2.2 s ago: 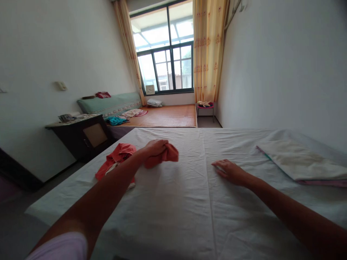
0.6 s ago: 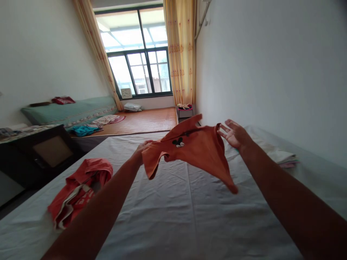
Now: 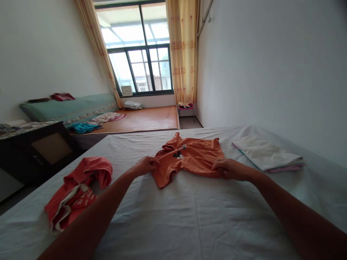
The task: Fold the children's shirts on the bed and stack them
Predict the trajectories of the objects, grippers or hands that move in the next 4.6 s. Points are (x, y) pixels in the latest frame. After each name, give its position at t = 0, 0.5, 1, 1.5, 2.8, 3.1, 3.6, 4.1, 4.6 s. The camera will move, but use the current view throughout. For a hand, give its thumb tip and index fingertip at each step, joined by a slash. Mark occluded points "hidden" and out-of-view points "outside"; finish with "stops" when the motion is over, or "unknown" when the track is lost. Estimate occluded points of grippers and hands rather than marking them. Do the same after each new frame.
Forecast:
orange Mickey Mouse T-shirt: (192, 157) (202, 175) (193, 160) (191, 158) (190, 154) (190, 156) stops
left hand: (158, 171)/(161, 167) (163, 154)/(163, 152) (157, 136)/(160, 133) (154, 183)/(166, 179) (162, 160)/(162, 152) (159, 168)/(163, 162) (165, 161)/(170, 159) (172, 168)/(170, 159) (170, 168)/(167, 159)
right hand: (224, 176)/(214, 174) (223, 149)/(222, 149) (213, 132)/(212, 130) (234, 185)/(223, 179) (221, 155)/(223, 147) (223, 158)/(219, 156) (203, 167)/(194, 161) (214, 165)/(219, 162) (206, 167)/(205, 157)

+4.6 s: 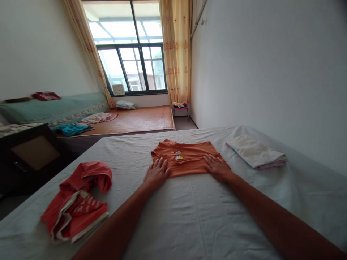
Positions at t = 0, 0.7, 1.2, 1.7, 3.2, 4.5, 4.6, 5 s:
left hand: (170, 169)/(167, 160) (165, 168)/(164, 160) (157, 162)/(158, 156) (154, 164)/(158, 164) (169, 157)/(171, 154) (160, 162)/(165, 161) (160, 157)/(162, 158) (157, 166)/(163, 164)
right hand: (204, 166)/(203, 158) (204, 169)/(197, 161) (172, 158)/(174, 153) (176, 161)/(172, 162) (193, 150)/(190, 149) (218, 150)/(216, 150) (218, 150)/(216, 149) (212, 147)/(206, 147)

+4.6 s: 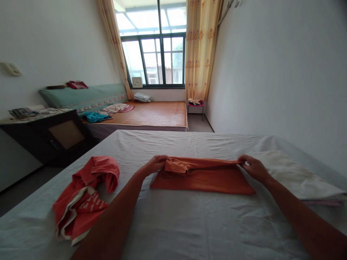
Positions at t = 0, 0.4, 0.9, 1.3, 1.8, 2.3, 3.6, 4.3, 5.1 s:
orange Mickey Mouse T-shirt: (202, 175) (201, 175) (198, 176) (199, 176) (200, 176) (201, 176) (201, 176) (202, 177) (173, 178)
left hand: (169, 164)/(172, 165) (166, 174)/(172, 173) (166, 169)/(171, 168) (164, 172)/(164, 171) (167, 175)/(172, 177) (169, 168)/(165, 173) (178, 173)/(173, 163) (178, 173)/(176, 164) (166, 156)/(169, 159)
right hand: (240, 165)/(237, 164) (233, 161)/(224, 159) (216, 166)/(210, 167) (224, 167)/(222, 165) (202, 176)/(192, 167) (191, 170)/(189, 170) (208, 170)/(208, 161) (233, 172)/(242, 176) (169, 162)/(171, 164)

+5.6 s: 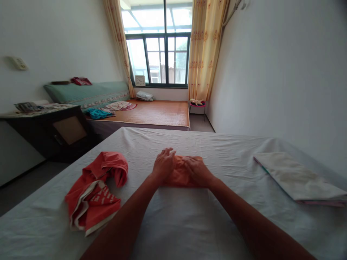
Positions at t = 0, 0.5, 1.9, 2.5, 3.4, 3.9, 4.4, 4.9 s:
orange Mickey Mouse T-shirt: (182, 172) (188, 172) hidden (291, 169) stops
coral red T-shirt with lettered sleeves: (95, 188) (95, 188) (95, 188) (138, 183) (190, 176) (189, 177) (187, 175) (196, 156)
left hand: (173, 162)/(177, 153) (183, 169)/(181, 159) (178, 166)/(178, 160) unknown
right hand: (186, 164)/(182, 160) (197, 166)/(200, 156) unknown

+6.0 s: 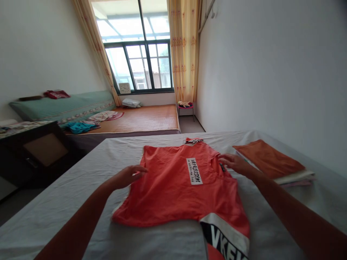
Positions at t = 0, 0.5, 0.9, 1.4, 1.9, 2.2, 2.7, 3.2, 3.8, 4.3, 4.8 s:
coral red T-shirt with lettered sleeves: (182, 184) (182, 184) (184, 181) (186, 184) (187, 188) (186, 186) (183, 167) (182, 172) (180, 169) (179, 168) (182, 169)
left hand: (145, 174)/(149, 174) (147, 153)/(147, 145) (143, 162)/(142, 153) (129, 217)/(139, 206) (123, 221)/(132, 220) (131, 208)/(137, 203) (148, 172)/(146, 162) (145, 180)/(148, 173) (202, 174)/(208, 169) (198, 174)/(207, 174) (191, 174)/(196, 173)
right hand: (220, 160)/(217, 160) (213, 151)/(212, 149) (222, 154)/(221, 149) (252, 211)/(239, 206) (258, 227)/(249, 226) (242, 211)/(237, 213) (227, 175)/(225, 162) (238, 182)/(231, 171) (226, 167)/(222, 167) (232, 169)/(225, 168) (222, 170)/(220, 162)

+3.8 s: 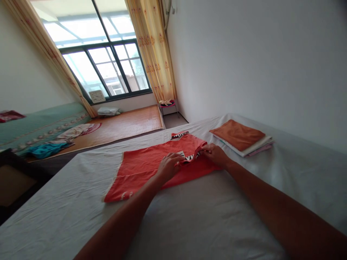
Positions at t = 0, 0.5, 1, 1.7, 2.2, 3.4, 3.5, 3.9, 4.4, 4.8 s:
coral red T-shirt with lettered sleeves: (160, 165) (160, 165) (164, 165) (165, 163) (165, 164) (165, 164) (165, 164) (167, 166) (167, 166) (164, 167)
left hand: (180, 164)/(185, 158) (176, 165)/(185, 163) (170, 167)/(175, 165) (147, 173)/(146, 172) (137, 168)/(141, 161) (149, 161)/(149, 156) (149, 161)/(149, 156) (132, 154)/(132, 150) (127, 152)/(129, 150) (119, 171)/(123, 173)
right hand: (201, 152)/(198, 152) (208, 152)/(201, 153) (199, 156)/(197, 149) (198, 152)/(194, 144) (189, 169)/(183, 161) (196, 161)/(192, 154) (196, 161)/(192, 154) (188, 134)/(188, 133) (176, 125)/(178, 126) (194, 150)/(195, 150)

